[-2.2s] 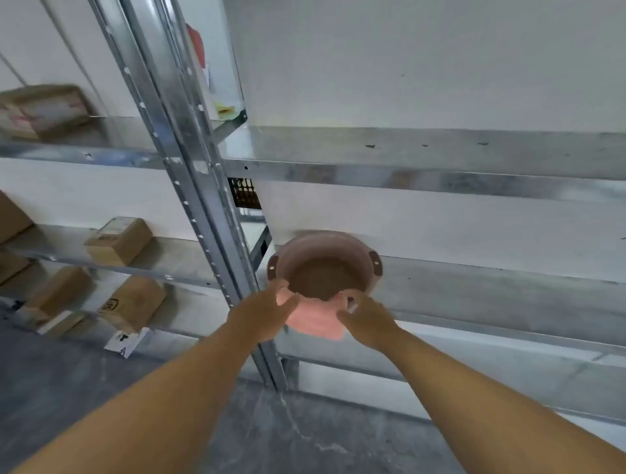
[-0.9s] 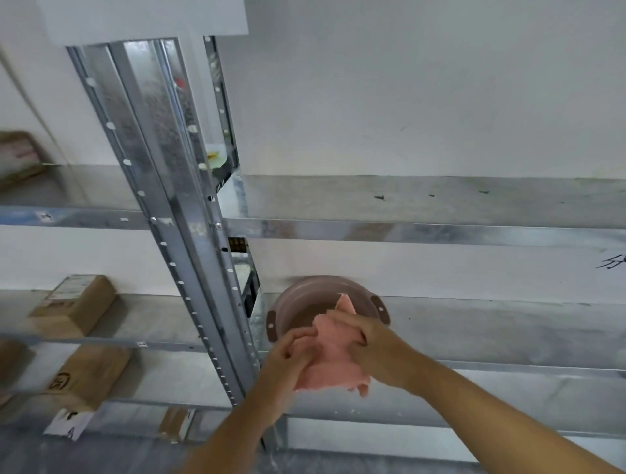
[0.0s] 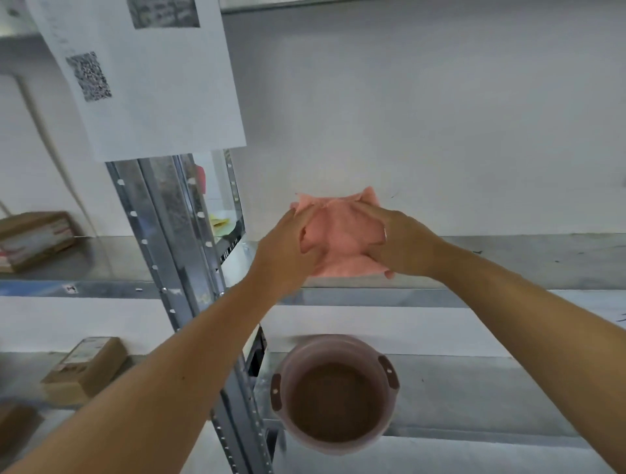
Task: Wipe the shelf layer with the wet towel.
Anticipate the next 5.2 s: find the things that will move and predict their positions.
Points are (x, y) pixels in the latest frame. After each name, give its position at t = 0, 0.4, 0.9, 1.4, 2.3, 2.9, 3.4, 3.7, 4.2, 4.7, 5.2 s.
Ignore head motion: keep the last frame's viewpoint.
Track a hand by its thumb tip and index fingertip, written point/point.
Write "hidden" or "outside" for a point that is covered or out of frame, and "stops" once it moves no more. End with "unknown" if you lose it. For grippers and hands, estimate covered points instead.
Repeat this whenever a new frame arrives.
pink towel: (340, 236) (359, 262) (358, 273) (361, 270) (373, 266) (385, 276) (413, 273) (417, 267) (426, 268) (451, 267) (468, 260)
left hand: (322, 248)/(318, 206) (322, 235)/(324, 223) (310, 248)/(321, 253) (314, 249)/(319, 248) (334, 252)/(326, 238) (334, 255)/(328, 246) (335, 256)/(329, 249) (349, 260)/(337, 249) (373, 257)/(364, 247) (400, 249)/(403, 233) (442, 248)/(430, 237)
right hand: (372, 246)/(349, 199) (386, 241)/(380, 217) (337, 268)/(343, 251) (338, 266)/(345, 250) (347, 263)/(355, 249) (366, 271)/(365, 255) (396, 265)/(389, 255) (392, 263)/(392, 248) (403, 268)/(405, 262) (440, 263)/(422, 249) (450, 256)/(439, 244)

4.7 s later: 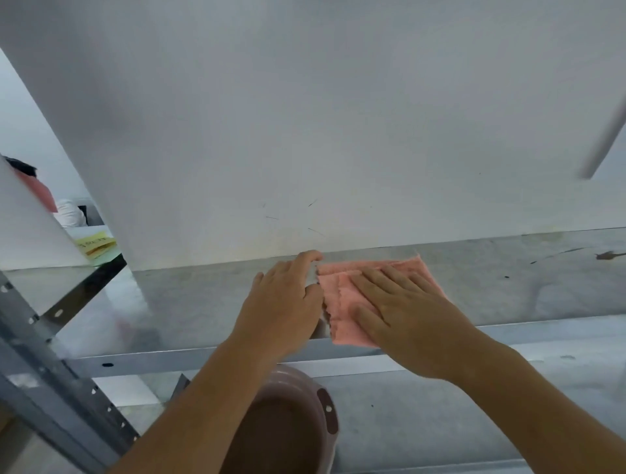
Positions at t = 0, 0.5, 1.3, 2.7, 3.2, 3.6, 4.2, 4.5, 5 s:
pink towel: (379, 299) (402, 284) (441, 288) (523, 264) (539, 261) (573, 262) outside outside outside
left hand: (314, 278)/(321, 252) (367, 273)/(357, 254) (414, 275)/(400, 256) (516, 284)/(489, 250) (544, 271)/(514, 240) (581, 266)/(538, 236) (622, 263)/(580, 232) outside/(586, 234) outside/(599, 230)
right hand: (358, 301)/(348, 271) (375, 285)/(371, 260) (422, 281)/(404, 264) (511, 260)/(493, 242) (531, 257)/(508, 239) (564, 261)/(535, 238) outside/(586, 245) (619, 256)/(585, 234) outside/(596, 232)

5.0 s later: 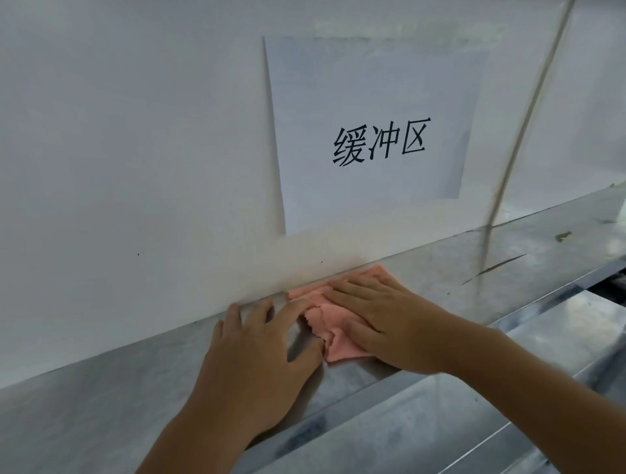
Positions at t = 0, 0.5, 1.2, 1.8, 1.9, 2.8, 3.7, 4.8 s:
pink towel: (352, 309) (359, 301) (320, 319) (266, 336) (300, 323) (342, 310) (309, 328) (304, 333)
left hand: (323, 341)/(311, 290) (319, 342)/(303, 296) (264, 355)/(250, 308) (203, 386)/(186, 321) (203, 384)/(188, 318) (212, 357)/(213, 311) (208, 355)/(223, 320) (216, 405)/(222, 356)
right hand: (339, 317)/(320, 288) (348, 307)/(328, 283) (296, 331)/(282, 295) (244, 346)/(238, 308) (275, 331)/(270, 295) (324, 312)/(312, 287) (262, 332)/(262, 306) (256, 346)/(255, 310)

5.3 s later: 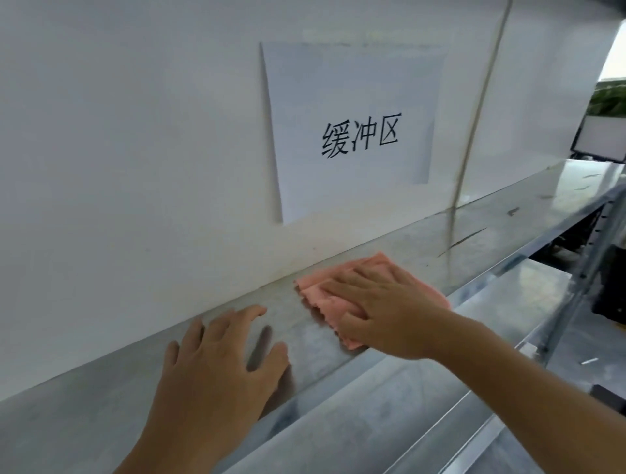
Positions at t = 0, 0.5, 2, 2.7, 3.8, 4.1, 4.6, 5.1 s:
pink towel: (368, 297) (419, 285) (444, 249) (465, 234) (506, 231) (472, 225) (506, 221) (534, 217)
left hand: (281, 349)/(268, 305) (368, 309)/(347, 273) (432, 249)/(412, 239) (437, 247)/(418, 233) (448, 240)/(427, 232) (462, 239)/(433, 227) (488, 211)/(457, 208) (513, 206)/(485, 202)
right hand: (334, 310)/(321, 278) (406, 293)/(372, 271) (432, 249)/(394, 245) (453, 237)/(422, 229) (521, 229)/(452, 229) (465, 222)/(432, 219) (506, 216)/(456, 219) (536, 214)/(488, 213)

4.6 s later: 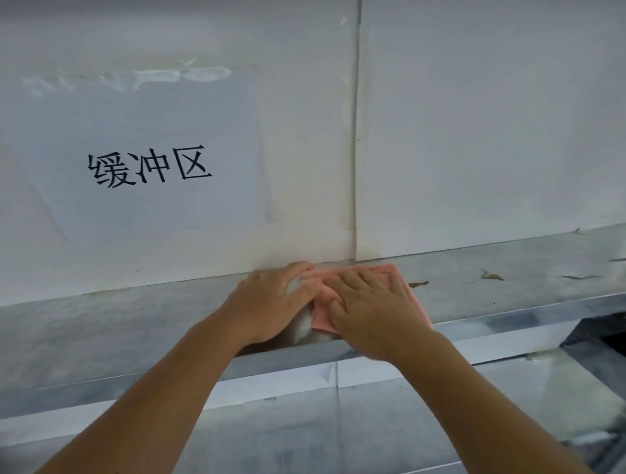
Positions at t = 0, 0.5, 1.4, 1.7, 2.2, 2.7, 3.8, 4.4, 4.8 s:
pink towel: (364, 298) (408, 304) (459, 296) (468, 285) (454, 282) (466, 273) (530, 272) (586, 282) (578, 268)
left hand: (318, 279)/(316, 264) (372, 281)/(363, 264) (430, 276)/(415, 254) (440, 274)/(426, 251) (387, 278)/(386, 237) (322, 275)/(330, 250) (508, 272)/(499, 248) (537, 267)/(522, 240) (531, 269)/(521, 239)
right hand: (328, 293)/(321, 277) (386, 302)/(363, 280) (443, 291)/(412, 280) (451, 288)/(423, 269) (429, 276)/(406, 262) (444, 268)/(410, 249) (516, 267)/(474, 254) (573, 276)/(531, 260) (575, 260)/(523, 251)

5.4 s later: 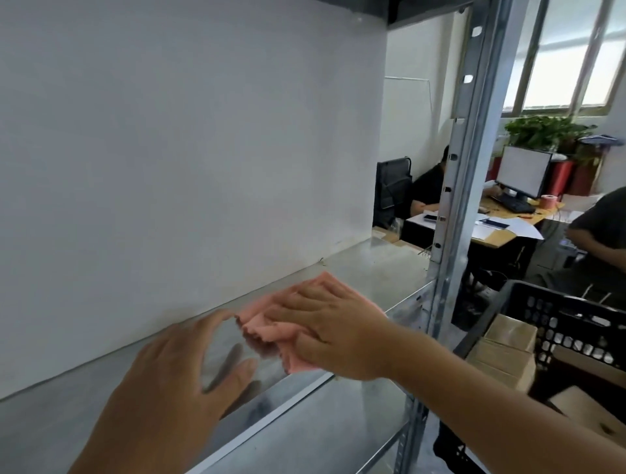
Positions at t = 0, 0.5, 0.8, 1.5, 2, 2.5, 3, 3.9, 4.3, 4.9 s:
pink towel: (308, 320) (336, 293) (357, 282) (370, 262) (378, 266) (371, 266) (356, 277) (303, 311) (238, 346) (192, 362)
left hand: (255, 368)/(234, 312) (313, 330)/(292, 279) (316, 328)/(296, 278) (311, 331)/(296, 286) (309, 327)/(295, 292) (306, 328)/(293, 295) (306, 332)/(293, 296) (262, 364)/(256, 320) (170, 427)/(180, 354) outside/(61, 424)
right hand: (288, 329)/(264, 311) (328, 296)/(306, 282) (339, 288)/(322, 272) (353, 258)/(337, 248) (354, 263)/(339, 252) (345, 267)/(331, 253) (333, 272)/(315, 262) (282, 314)/(265, 295) (207, 349)/(196, 319) (147, 360)/(149, 336)

